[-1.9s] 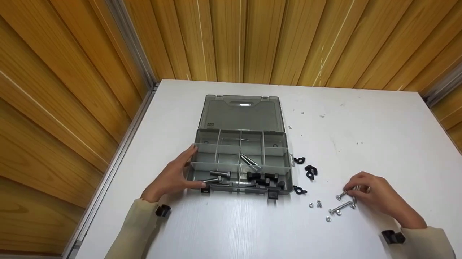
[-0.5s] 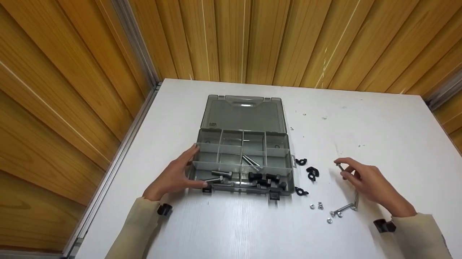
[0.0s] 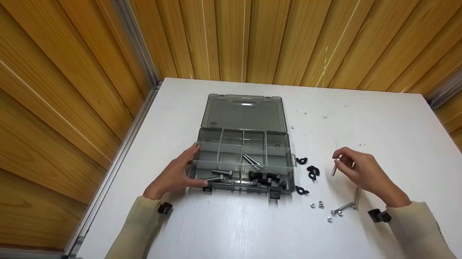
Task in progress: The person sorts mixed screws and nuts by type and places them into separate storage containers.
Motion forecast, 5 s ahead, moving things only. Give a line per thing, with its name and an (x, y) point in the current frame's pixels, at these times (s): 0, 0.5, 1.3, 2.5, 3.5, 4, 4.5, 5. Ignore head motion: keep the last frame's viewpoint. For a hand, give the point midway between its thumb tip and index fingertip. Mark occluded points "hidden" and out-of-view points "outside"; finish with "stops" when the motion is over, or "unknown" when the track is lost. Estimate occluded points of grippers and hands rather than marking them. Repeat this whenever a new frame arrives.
long silver bolt: (335, 168) (306, 148) (258, 148) (253, 158) hidden hidden hidden hidden
right hand: (339, 164) (316, 152) (269, 155) (261, 162) (317, 174) (348, 191) (362, 198) (360, 203)

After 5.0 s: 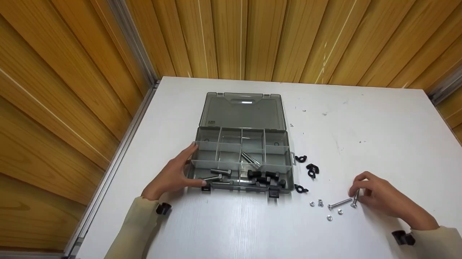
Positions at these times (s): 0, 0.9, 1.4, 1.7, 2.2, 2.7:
long silver bolt: (356, 198) (349, 176) (330, 158) (316, 155) (283, 151) (257, 148)
right hand: (360, 201) (349, 181) (330, 163) (316, 159) (290, 149) (268, 155)

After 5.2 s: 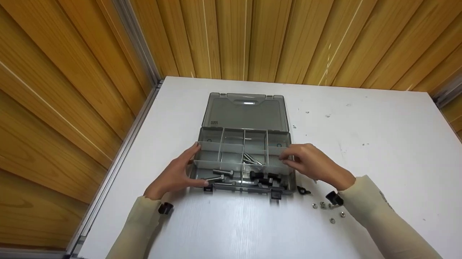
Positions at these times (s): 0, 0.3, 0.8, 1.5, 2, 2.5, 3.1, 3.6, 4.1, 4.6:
long silver bolt: (334, 206) (334, 206) (334, 206) (339, 203) (338, 202) (338, 201) (341, 189) (305, 171) (273, 157) (259, 154)
right hand: (285, 166) (307, 174) (332, 201) (336, 209) (335, 208) (336, 206) (332, 179) (308, 167) (285, 158) (270, 160)

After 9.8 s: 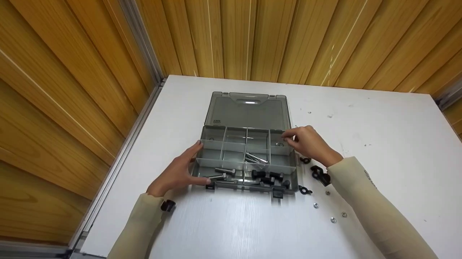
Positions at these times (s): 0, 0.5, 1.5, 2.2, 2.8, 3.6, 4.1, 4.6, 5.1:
small silver hex nut: (328, 193) (328, 193) (327, 191) (328, 190) (314, 162) (280, 142) stops
right hand: (287, 142) (296, 146) (331, 196) (333, 193) (318, 167) (293, 146) (299, 158) (314, 191) (316, 209)

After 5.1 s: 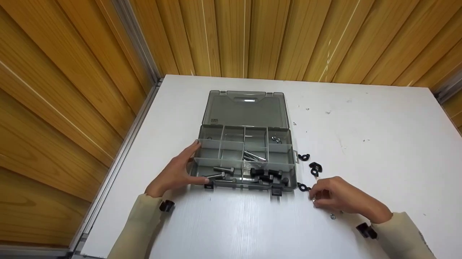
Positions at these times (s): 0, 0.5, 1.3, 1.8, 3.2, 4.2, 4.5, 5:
small silver hex nut: (314, 201) (314, 201) (309, 177) hidden (274, 148) stops
small silver hex nut: (343, 210) (343, 210) (343, 210) (343, 210) (343, 210) (340, 207) (336, 194) (320, 171)
right hand: (316, 206) (318, 206) (313, 181) (296, 148) (335, 199) (343, 211) (341, 199) (325, 176)

